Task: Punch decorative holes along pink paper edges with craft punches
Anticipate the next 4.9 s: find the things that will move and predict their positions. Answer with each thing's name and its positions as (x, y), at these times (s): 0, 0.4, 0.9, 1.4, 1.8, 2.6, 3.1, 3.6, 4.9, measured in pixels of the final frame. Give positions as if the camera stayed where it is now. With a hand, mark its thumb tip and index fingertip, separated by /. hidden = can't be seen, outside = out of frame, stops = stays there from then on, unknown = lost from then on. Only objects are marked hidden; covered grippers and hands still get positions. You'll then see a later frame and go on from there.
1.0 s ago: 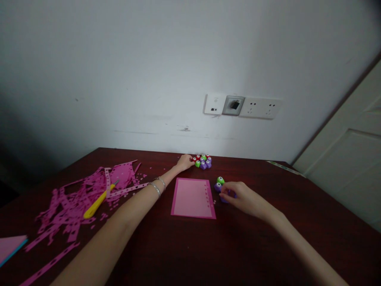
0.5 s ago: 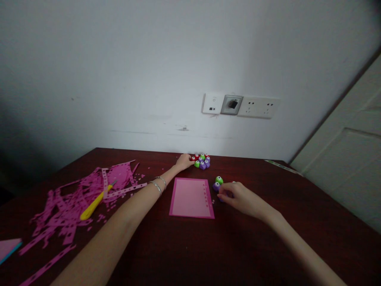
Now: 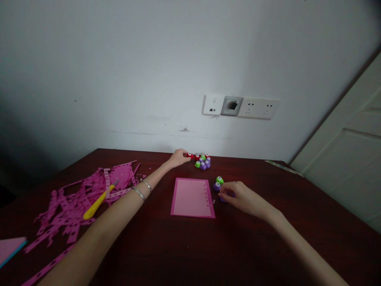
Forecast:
red craft punch: (190, 156) (196, 171) (203, 191) (209, 195) (218, 199) (217, 205) (217, 206) (216, 206) (212, 208)
left hand: (191, 158)/(189, 161) (193, 175)/(196, 174) (200, 198)/(205, 194) (194, 187)/(196, 185) (182, 187)/(183, 182) (182, 181)/(181, 183) stops
right hand: (222, 194)/(222, 198) (218, 193)/(215, 195) (210, 199)/(205, 191) (213, 201)/(213, 197) (219, 203)/(221, 200) (220, 209)/(220, 206) (221, 211)/(219, 206) (221, 212)/(218, 207) (217, 214)/(213, 208)

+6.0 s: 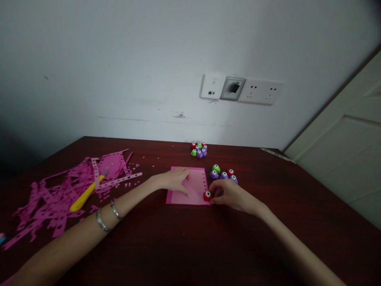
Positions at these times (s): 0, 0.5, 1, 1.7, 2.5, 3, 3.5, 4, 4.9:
left hand: (189, 194)/(189, 181) (194, 183)/(190, 179) (198, 187)/(194, 195) (199, 187)/(196, 195) (207, 181)/(199, 197) (209, 182)/(199, 197) (210, 195)/(200, 201) (211, 197)/(198, 200) (210, 199)/(199, 198)
right hand: (212, 202)/(208, 196) (211, 187)/(221, 200) (205, 191)/(218, 207) (203, 192)/(217, 207) (203, 193)/(216, 206) (203, 193)/(217, 207) (201, 194)/(217, 206) stops

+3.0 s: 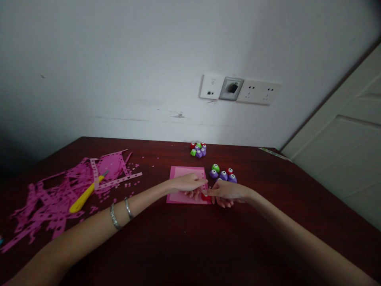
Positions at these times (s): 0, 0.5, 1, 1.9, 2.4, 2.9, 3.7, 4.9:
left hand: (209, 181)/(199, 195) (210, 193)/(200, 200) (211, 196)/(198, 199) (210, 198)/(199, 196) (210, 196)/(199, 198) (211, 198)/(199, 199) (197, 188)/(192, 185) (195, 203)/(200, 177)
right hand: (203, 192)/(217, 205) (202, 193)/(217, 204) (202, 192)/(216, 203) (200, 191)/(217, 203) (200, 192)/(217, 203) (199, 193)/(216, 204) (201, 190)/(216, 201) (211, 199)/(210, 194)

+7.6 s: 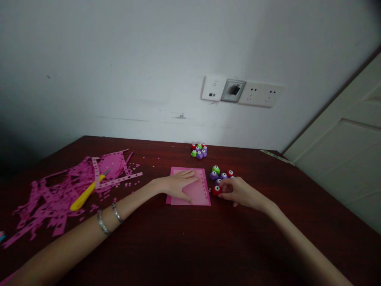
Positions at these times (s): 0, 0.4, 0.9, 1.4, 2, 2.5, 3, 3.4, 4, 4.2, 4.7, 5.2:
green craft punch: (194, 153) (194, 153) (194, 153) (194, 153) (194, 153) (193, 153) (191, 151) (195, 173) (200, 190) (200, 190) (210, 197) (214, 195)
left hand: (191, 203)/(200, 178) (193, 201)/(200, 179) (194, 201)/(201, 179) (188, 167)/(190, 160) (195, 156)/(190, 157) (195, 156)/(191, 155) (191, 155)/(189, 154) (192, 178)/(194, 174) (196, 196)/(203, 191) (196, 196)/(203, 192) (182, 169)/(183, 168) (185, 174)/(186, 171)
right hand: (218, 195)/(218, 193) (221, 194)/(220, 192) (222, 194)/(219, 190) (232, 175)/(234, 180) (228, 192)/(223, 195) (226, 199)/(215, 197) (225, 192)/(221, 195) (218, 188)/(214, 188) (203, 197)/(201, 188) (201, 197)/(201, 192) (210, 201)/(213, 201) (214, 200)/(216, 200)

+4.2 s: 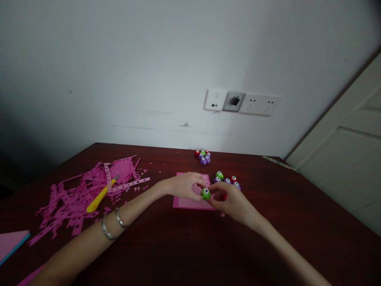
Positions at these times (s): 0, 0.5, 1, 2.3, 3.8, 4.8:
green craft punch: (206, 194) (215, 201) (219, 199) (212, 192) (212, 188) (211, 189)
left hand: (202, 200)/(209, 196) (187, 175)/(188, 174) (190, 179)/(191, 177) (176, 186)/(175, 187) (173, 189)/(172, 189) (173, 190)/(174, 191)
right hand: (207, 201)/(207, 196) (215, 205)/(218, 205) (219, 204)/(221, 204) (213, 197)/(213, 195) (213, 191)/(212, 190) (213, 192)/(211, 189)

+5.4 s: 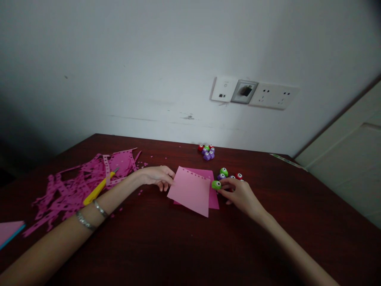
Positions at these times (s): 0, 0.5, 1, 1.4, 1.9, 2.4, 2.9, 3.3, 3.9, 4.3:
light pink paper sheet: (190, 190) (192, 190) (193, 190) (193, 190) (194, 190) (193, 191) (191, 201) stops
left hand: (175, 186)/(178, 185) (176, 186)/(180, 184) (177, 186)/(181, 185) (178, 186)/(181, 185) (177, 186)/(181, 185) (178, 187)/(181, 186) (185, 187)/(182, 173) (198, 217)/(201, 191) (199, 186)/(199, 187) (203, 177)/(201, 185)
right hand: (219, 189)/(217, 184) (219, 188)/(218, 185) (219, 189)/(218, 184) (218, 189)/(219, 185) (219, 189)/(218, 184) (217, 189)/(215, 185) (214, 190)/(211, 186) (214, 190)/(211, 186) (218, 182)/(221, 192) (211, 178)/(220, 198)

